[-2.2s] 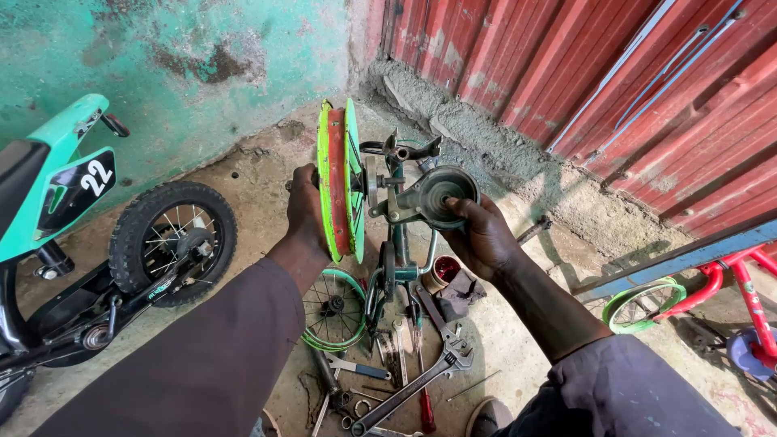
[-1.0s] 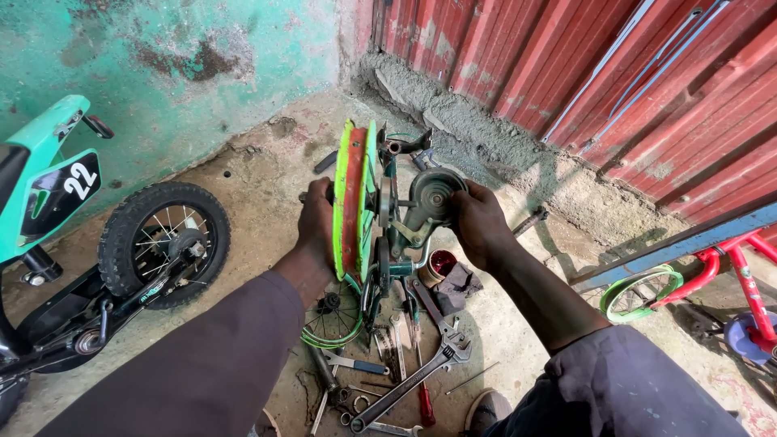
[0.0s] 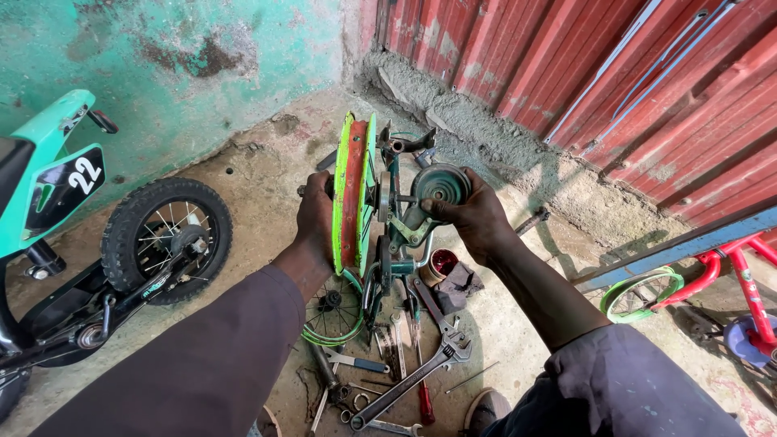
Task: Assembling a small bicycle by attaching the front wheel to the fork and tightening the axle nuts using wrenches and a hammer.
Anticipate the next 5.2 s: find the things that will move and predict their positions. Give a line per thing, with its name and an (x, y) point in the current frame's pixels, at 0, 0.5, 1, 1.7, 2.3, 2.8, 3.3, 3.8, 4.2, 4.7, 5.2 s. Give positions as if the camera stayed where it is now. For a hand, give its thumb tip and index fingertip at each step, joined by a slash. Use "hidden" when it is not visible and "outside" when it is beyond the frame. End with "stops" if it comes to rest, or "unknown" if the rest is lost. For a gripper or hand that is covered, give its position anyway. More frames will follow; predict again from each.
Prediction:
small green spoked wheel with brake drum: (353, 195) (353, 189) (360, 190) (374, 253) (382, 279) (362, 285) (367, 258) (363, 249) (370, 258) (362, 250) (349, 248)
round metal band brake housing: (436, 195) (452, 191) (444, 200) (443, 251) (454, 302) (459, 315) (470, 322) stops
left hand: (328, 168)/(345, 179) (321, 172)/(343, 178) (318, 176)/(342, 181) (347, 230)/(357, 236) (342, 251)/(362, 242) (324, 236)/(357, 227) (325, 243)/(365, 234) (350, 212)/(380, 222) (354, 218)/(384, 228) (332, 246)/(357, 255) (347, 228)/(376, 238)
right hand: (418, 201)/(437, 182) (453, 177)/(462, 179) (462, 194)/(459, 182) (452, 237)/(448, 236) (469, 333)/(470, 317) (473, 303)/(477, 322) (409, 225)/(408, 249) (385, 247)/(398, 239) (378, 252)/(402, 238) (408, 224)/(395, 238) (422, 244)/(415, 233)

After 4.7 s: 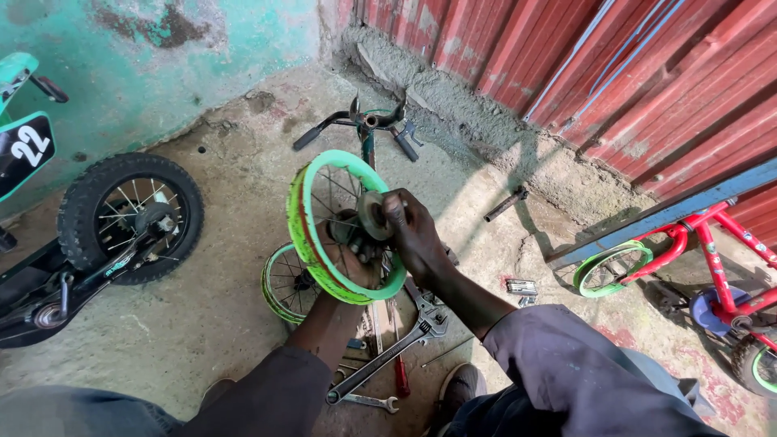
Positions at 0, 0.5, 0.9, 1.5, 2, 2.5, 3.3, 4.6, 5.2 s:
small green spoked wheel with brake drum: (346, 227) (332, 226) (357, 255) (397, 311) (392, 258) (368, 243) (382, 241) (439, 234) (431, 241)
left hand: (316, 225)/(343, 234) (330, 205)/(360, 215) (336, 225)/(363, 236) (376, 290)/(388, 302) (364, 243)/(381, 248) (368, 200)/(389, 217) (356, 208)/(382, 211) (407, 245)/(411, 238) (401, 249)/(405, 239)
right hand: (390, 197)/(378, 213) (406, 219)/(399, 209) (401, 241)/(401, 241) (456, 316)/(452, 313) (424, 221)/(404, 238) (401, 213)/(409, 214) (436, 192)/(429, 205) (471, 205)/(484, 219) (462, 219)/(484, 233)

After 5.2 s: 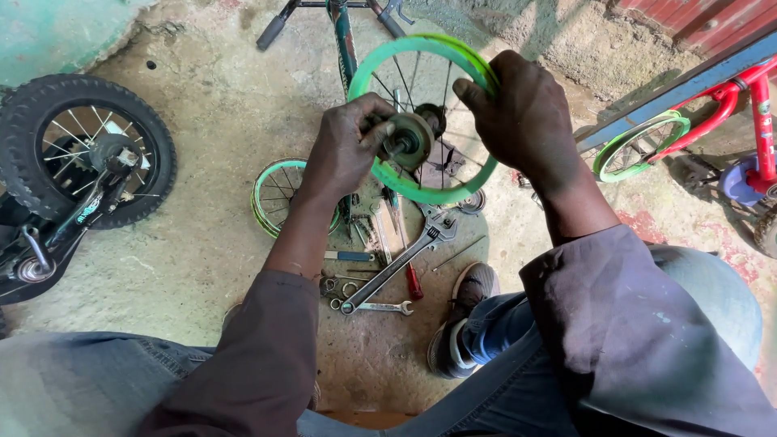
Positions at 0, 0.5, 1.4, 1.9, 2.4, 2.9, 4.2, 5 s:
small green spoked wheel with brake drum: (425, 119) (464, 212) (447, 207) (449, 213) (463, 205) (491, 227) (483, 215) (483, 215)
thin metal punch tool: hidden hidden hidden hidden (399, 225) (442, 216) hidden hidden
left hand: (390, 134)/(394, 120) (371, 252)/(365, 259) (358, 237)/(362, 239) (326, 255)/(293, 252) (401, 225)/(404, 230) (445, 221)/(452, 224) unknown
right hand: (460, 83)/(489, 99) (473, 187)/(481, 176) (465, 181)/(471, 175) (465, 190)/(479, 192) (486, 182)/(491, 180) (531, 213)/(534, 205) (493, 115)/(500, 96) (491, 105)/(504, 101)

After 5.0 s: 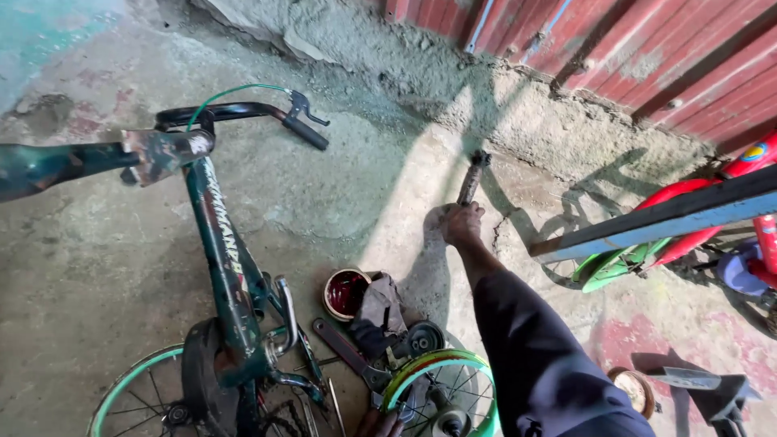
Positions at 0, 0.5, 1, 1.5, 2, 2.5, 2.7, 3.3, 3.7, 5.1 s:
small green spoked wheel with brake drum: (442, 398) (442, 398) (442, 398) (442, 398) (442, 398) (435, 419) (447, 427) (458, 427) stops
dark metal seat post with clamp: (471, 181) (547, 246) outside outside (522, 424) (522, 408) (548, 411) (549, 392) (547, 393) (523, 429)
thin metal punch tool: hidden hidden (388, 434) (439, 435) (433, 425) (406, 423) outside outside outside outside
right hand: (439, 219)/(453, 212) (593, 260)/(593, 264) outside outside outside outside (497, 430)/outside (511, 419)/(520, 429) (509, 421)/(520, 434) outside

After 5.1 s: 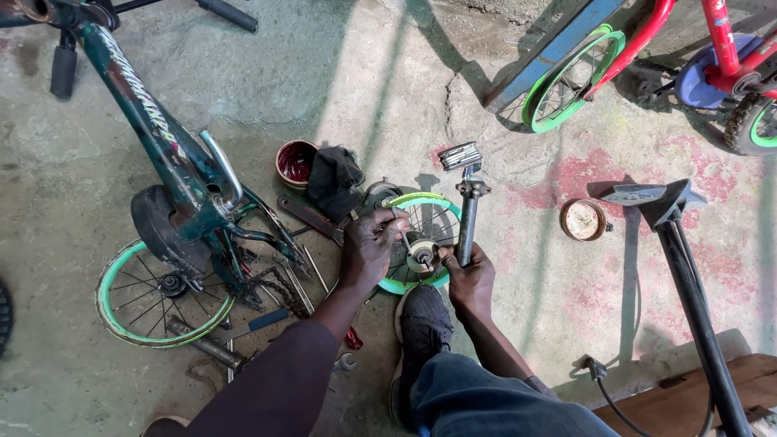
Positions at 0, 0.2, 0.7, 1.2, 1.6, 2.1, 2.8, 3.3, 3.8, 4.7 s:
dark metal seat post with clamp: (467, 222) (447, 209) (488, 207) (492, 209) (467, 220) (457, 206) (505, 163) (477, 200) (487, 201) (567, 132)
thin metal punch tool: (404, 238) (406, 235) (431, 230) (439, 243) hidden hidden hidden hidden hidden hidden
left hand: (404, 219)/(406, 215) (407, 221)/(410, 216) (439, 224)/(439, 222) (451, 232)/(446, 239) (450, 227)/(445, 233) (435, 248)/(438, 215) (447, 229)/(448, 231) (453, 227)/(446, 233) (457, 230)/(453, 232) (454, 233)/(448, 232)
right hand: (437, 249)/(445, 258) (424, 241)/(436, 248) (460, 236)/(467, 243) (467, 236)/(474, 244) (481, 238)/(481, 220) (476, 237)/(467, 201) (513, 203)/(506, 171) (494, 221)/(482, 200) (504, 230)/(497, 202) (575, 184)/(591, 132)

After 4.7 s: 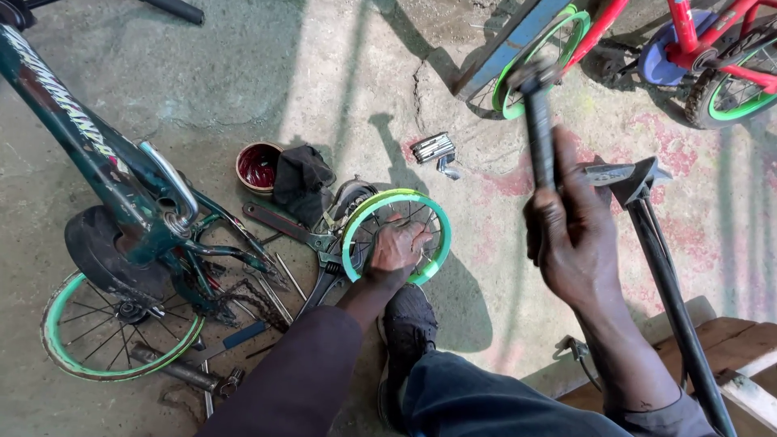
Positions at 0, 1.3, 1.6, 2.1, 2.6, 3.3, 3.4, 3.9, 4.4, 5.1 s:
small green spoked wheel with brake drum: (396, 238) (396, 238) (396, 238) (396, 238) (396, 238) (396, 238) (396, 238) (396, 238) (397, 248) (297, 333)
dark metal seat post with clamp: (540, 136) (561, 135) (469, 212) (508, 173) (524, 160) (475, 197) (545, 138) (573, 121) (466, 199) (432, 138)
left hand: (430, 236)/(423, 235) (422, 239)/(428, 244) (436, 238)/(427, 239) (432, 241)/(423, 245) (428, 238)/(420, 241) (428, 239)/(418, 243) (429, 239)/(420, 243) (430, 235)/(419, 244) (329, 232)/(337, 221) (176, 261)/(152, 251)
right hand: (551, 191)/(565, 135) (541, 203)/(580, 142) (484, 249)/(480, 209) (514, 216)/(514, 178) (531, 214)/(540, 161) (492, 234)/(485, 196) (547, 187)/(562, 129) (576, 181)/(593, 127) (446, 222)/(450, 223) (372, 254)/(404, 228)

